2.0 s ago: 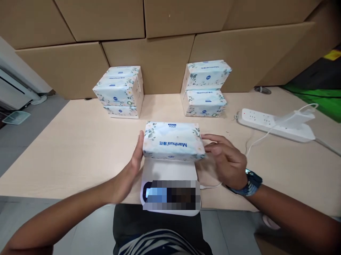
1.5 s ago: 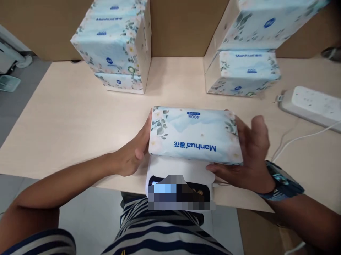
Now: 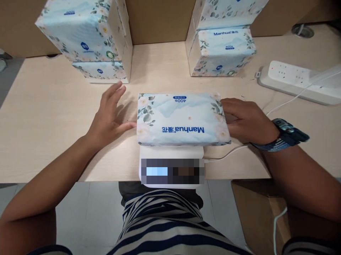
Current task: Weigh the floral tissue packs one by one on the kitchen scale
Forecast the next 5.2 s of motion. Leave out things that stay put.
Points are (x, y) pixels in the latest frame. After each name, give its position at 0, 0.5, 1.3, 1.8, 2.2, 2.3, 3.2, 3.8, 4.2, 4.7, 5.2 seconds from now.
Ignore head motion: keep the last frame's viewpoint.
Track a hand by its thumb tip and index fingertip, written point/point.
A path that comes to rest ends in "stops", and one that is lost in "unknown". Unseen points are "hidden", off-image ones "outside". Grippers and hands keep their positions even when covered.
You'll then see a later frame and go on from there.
floral tissue pack: (182, 120) (182, 120) (182, 120) (182, 120) (182, 120) (182, 120) (182, 120) (182, 120) (178, 121) (177, 126) (97, 106)
left hand: (137, 130)/(125, 86) (141, 137)/(118, 83) (140, 137)/(122, 85) (142, 135)/(127, 86) (141, 138)/(127, 87) (142, 139)/(127, 87) (142, 137)/(123, 83) (138, 133)/(120, 87) (136, 147)/(122, 88) (149, 158)/(128, 89) unknown
right hand: (205, 122)/(199, 114) (204, 121)/(198, 120) (201, 121)/(200, 116) (202, 122)/(198, 115) (202, 122)/(198, 114) (200, 122)/(197, 114) (199, 123)/(194, 112) (195, 130)/(186, 112) (203, 150)/(191, 102) (200, 157)/(225, 73) (118, 111)/(111, 82)

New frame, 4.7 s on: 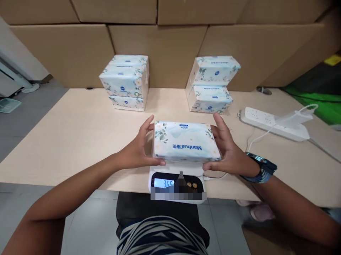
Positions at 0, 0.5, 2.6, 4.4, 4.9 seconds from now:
floral tissue pack: (185, 141) (125, 124) (121, 113) stops
floral tissue pack: (211, 99) (211, 99) (216, 110) (176, 135) (176, 135)
right hand: (203, 170)/(215, 112) (137, 130)/(136, 109) (252, 150)/(253, 109) unknown

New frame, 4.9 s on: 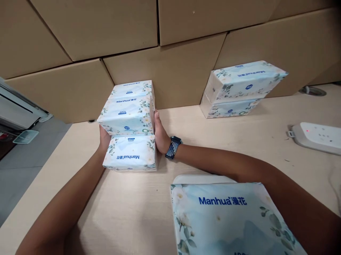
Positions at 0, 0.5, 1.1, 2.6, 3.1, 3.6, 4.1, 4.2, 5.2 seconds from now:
floral tissue pack: (232, 225) (232, 225) (232, 225) (232, 225) (232, 225) (232, 225) (121, 176) (119, 163) (119, 148)
left hand: (114, 116)/(110, 108) (80, 105)/(109, 97) (84, 104)/(115, 98) unknown

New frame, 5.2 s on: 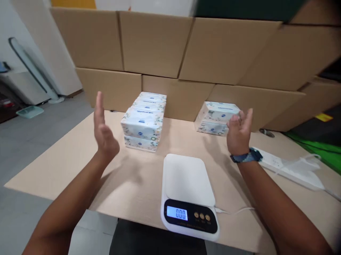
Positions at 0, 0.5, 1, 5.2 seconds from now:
floral tissue pack: (220, 113) (220, 113) (202, 151) (202, 163)

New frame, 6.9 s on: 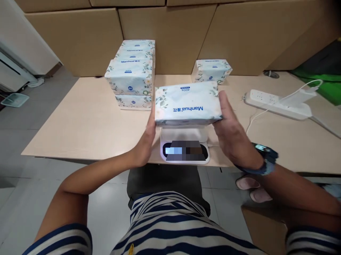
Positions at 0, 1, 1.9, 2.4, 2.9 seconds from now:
floral tissue pack: (188, 103) (130, 117) (132, 114) stops
left hand: (143, 127)/(162, 101) (98, 111)/(124, 106) (186, 86)/(175, 63) (81, 75)/(114, 75) (98, 81)/(127, 79)
right hand: (232, 135)/(219, 88) (145, 138)/(138, 117) (187, 84)/(187, 76) unknown

